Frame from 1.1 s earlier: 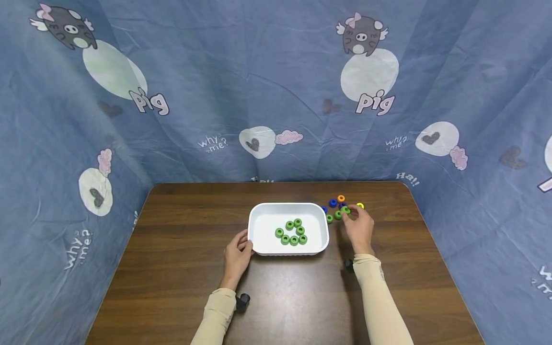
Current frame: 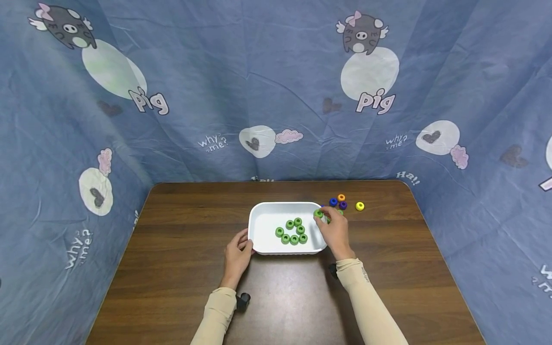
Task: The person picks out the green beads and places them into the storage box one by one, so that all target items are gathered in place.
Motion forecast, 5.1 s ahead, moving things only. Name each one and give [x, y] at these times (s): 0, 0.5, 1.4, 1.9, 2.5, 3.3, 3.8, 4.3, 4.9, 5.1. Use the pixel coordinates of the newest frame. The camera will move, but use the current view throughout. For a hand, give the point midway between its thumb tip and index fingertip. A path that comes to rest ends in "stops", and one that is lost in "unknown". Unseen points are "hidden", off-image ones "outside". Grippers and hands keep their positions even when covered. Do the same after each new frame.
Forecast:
green bead: [319, 215] [309, 219] [304, 226] [302, 229] stops
right hand: [308, 213] [299, 219] [293, 227] [292, 229] [292, 228] [320, 209] [322, 215] stops

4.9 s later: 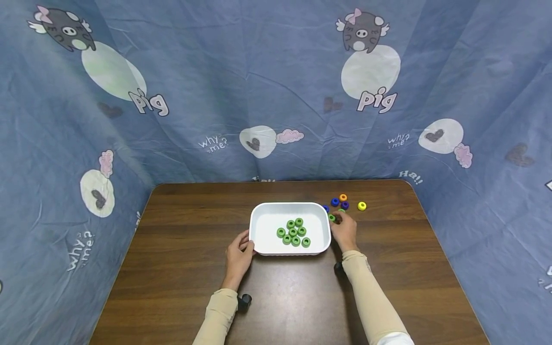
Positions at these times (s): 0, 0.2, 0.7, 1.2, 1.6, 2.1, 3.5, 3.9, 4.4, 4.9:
green bead: [332, 218] [332, 218] [334, 213] [332, 208] [325, 207] [313, 214] [304, 222] [301, 222] stops
right hand: [321, 217] [322, 217] [324, 211] [322, 207] [315, 206] [303, 213] [294, 221] [291, 221] [290, 222] [292, 217]

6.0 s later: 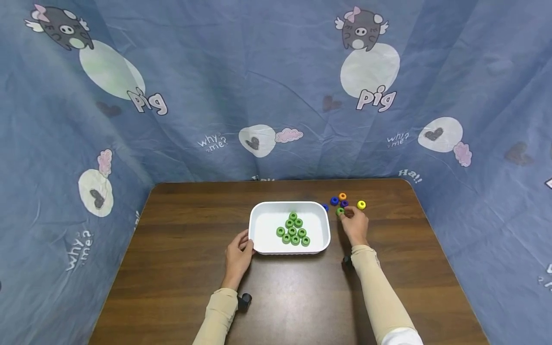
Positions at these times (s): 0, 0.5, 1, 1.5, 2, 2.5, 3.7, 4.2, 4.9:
green bead: [341, 211] [340, 211] [340, 211] [342, 213] [341, 208] [337, 199] [307, 218] [305, 221] [300, 224]
right hand: [333, 210] [330, 210] [330, 211] [332, 211] [331, 206] [327, 199] [297, 218] [295, 220] [290, 222]

